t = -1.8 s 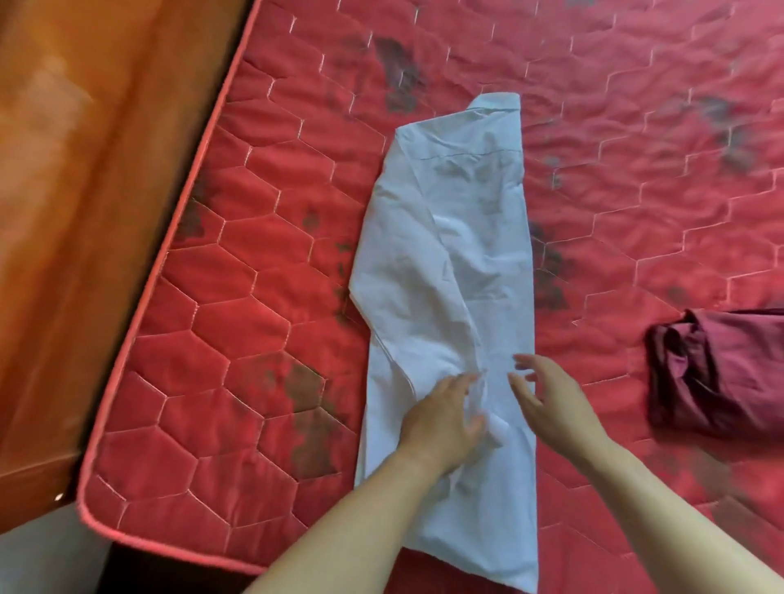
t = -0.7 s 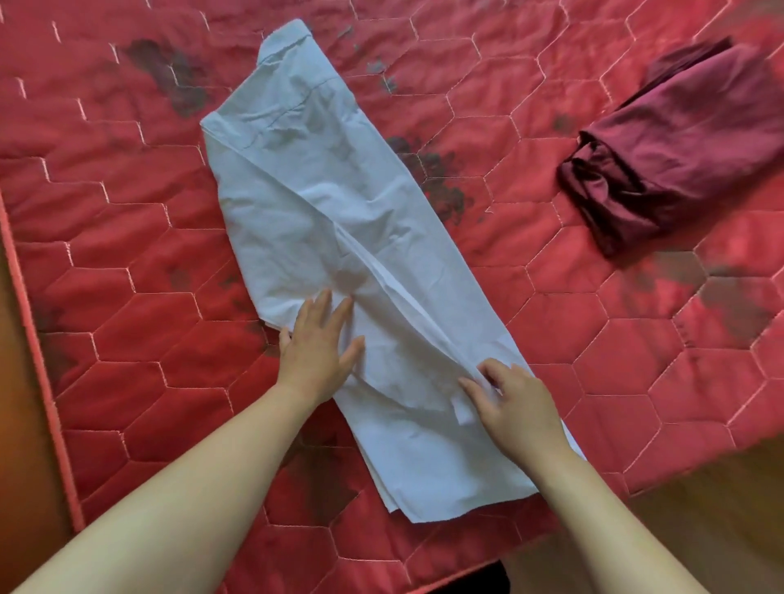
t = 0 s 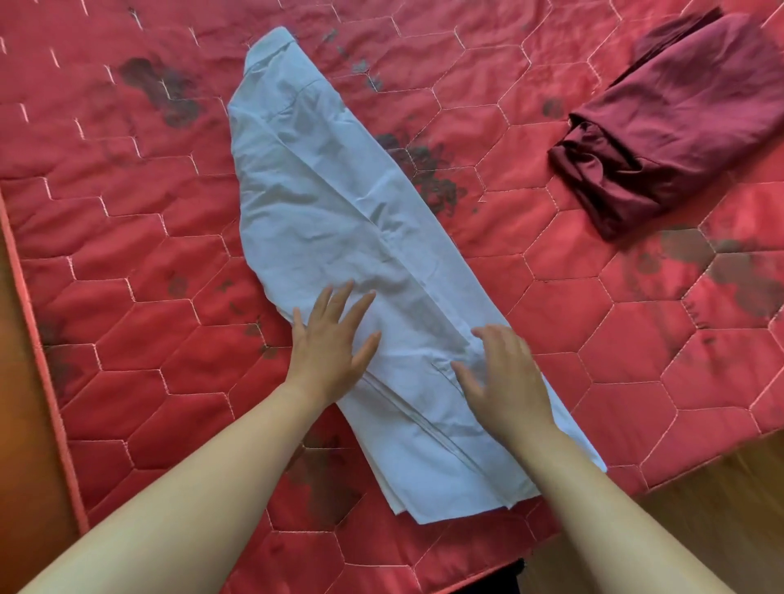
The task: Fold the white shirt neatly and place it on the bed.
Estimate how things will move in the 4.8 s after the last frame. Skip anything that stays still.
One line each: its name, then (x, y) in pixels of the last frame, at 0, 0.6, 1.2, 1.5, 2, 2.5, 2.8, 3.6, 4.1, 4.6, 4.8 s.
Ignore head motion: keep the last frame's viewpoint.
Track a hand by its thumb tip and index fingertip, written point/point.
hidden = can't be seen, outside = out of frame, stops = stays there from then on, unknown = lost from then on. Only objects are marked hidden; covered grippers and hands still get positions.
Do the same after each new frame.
white shirt: (386, 294) (369, 278) (385, 299) (385, 299) (396, 322) (360, 271) (330, 224) (371, 272) (372, 275) (388, 273) (408, 280)
left hand: (377, 331)/(371, 290) (342, 287)/(334, 243) (434, 413)/(405, 391) (442, 440)/(395, 421) (434, 472)/(408, 450) (324, 353)/(328, 345) (220, 215)/(192, 214) (372, 394)/(315, 366) (427, 394)/(396, 365) (414, 421)/(408, 396) (388, 406)/(393, 396)
right hand: (455, 362)/(473, 333) (403, 311)/(401, 273) (533, 395)/(535, 343) (537, 419)/(535, 362) (546, 447)/(533, 398) (513, 276)/(505, 268) (373, 96)/(386, 84) (481, 317)/(468, 270) (485, 376)/(453, 335) (495, 314)/(485, 314) (514, 284)/(515, 290)

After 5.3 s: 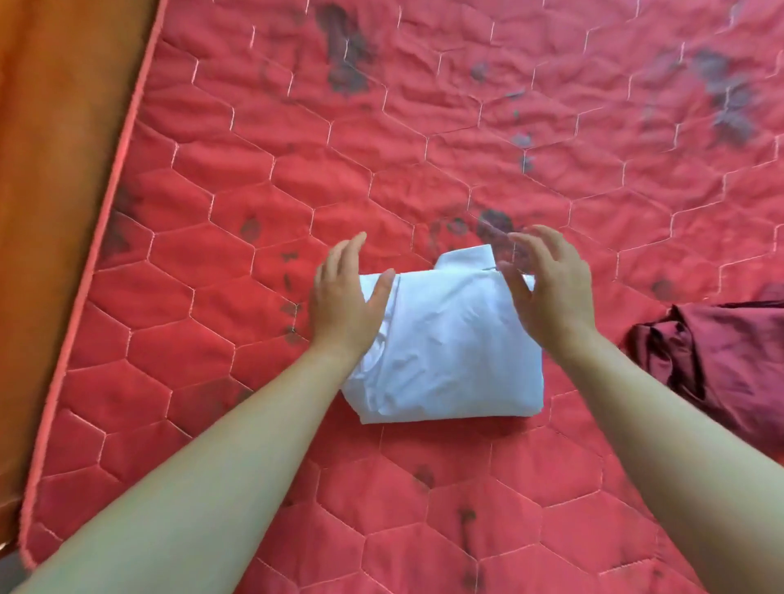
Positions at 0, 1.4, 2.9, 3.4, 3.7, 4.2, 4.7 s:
white shirt: (447, 340) (467, 362) (770, 369) (773, 362) stops
left hand: (387, 271)/(366, 239) (443, 345)/(422, 308) (764, 374)/(756, 328) outside outside outside outside
right hand: (503, 264)/(510, 242) (496, 363)/(521, 327) outside outside outside outside outside

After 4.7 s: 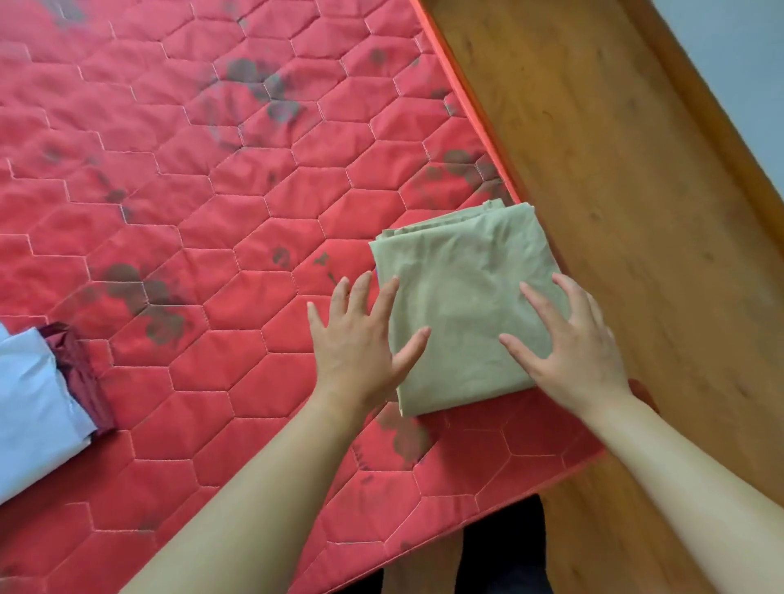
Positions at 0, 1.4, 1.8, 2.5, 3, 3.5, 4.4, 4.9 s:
stack of folded green and blue clothes: (468, 306) (464, 308) (465, 306) (364, 438) outside outside outside outside
left hand: (425, 329)/(392, 276) (437, 295)/(394, 260) (433, 291)/(390, 262) (307, 470)/(226, 470) outside outside outside outside
right hand: (504, 336)/(524, 287) (491, 292)/(510, 241) (490, 288)/(515, 232) (370, 413)/(355, 338) outside outside outside outside

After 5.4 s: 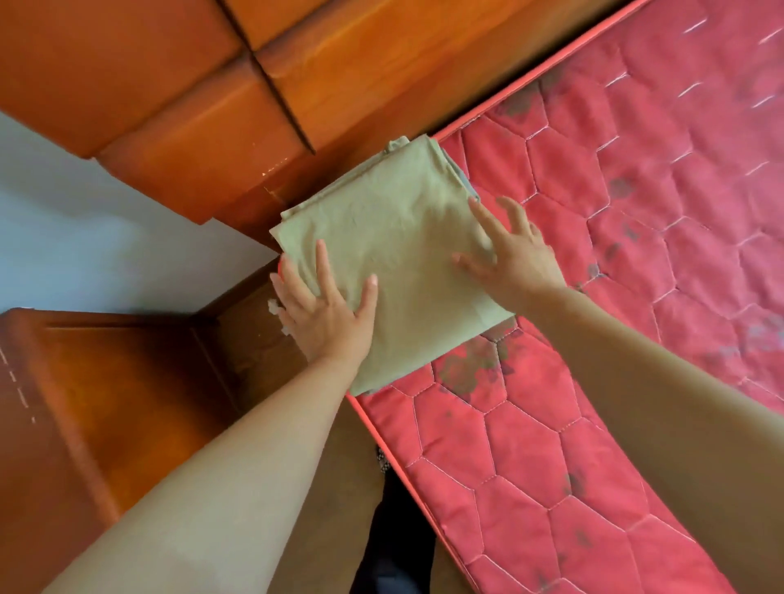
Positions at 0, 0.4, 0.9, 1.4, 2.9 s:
white shirt: outside outside outside outside (392, 260)
left hand: (371, 276)/(315, 241) (684, 467)/(658, 374) outside outside (316, 245)/(203, 202)
right hand: (455, 255)/(470, 196) (763, 480)/outside outside outside (458, 217)/(500, 124)

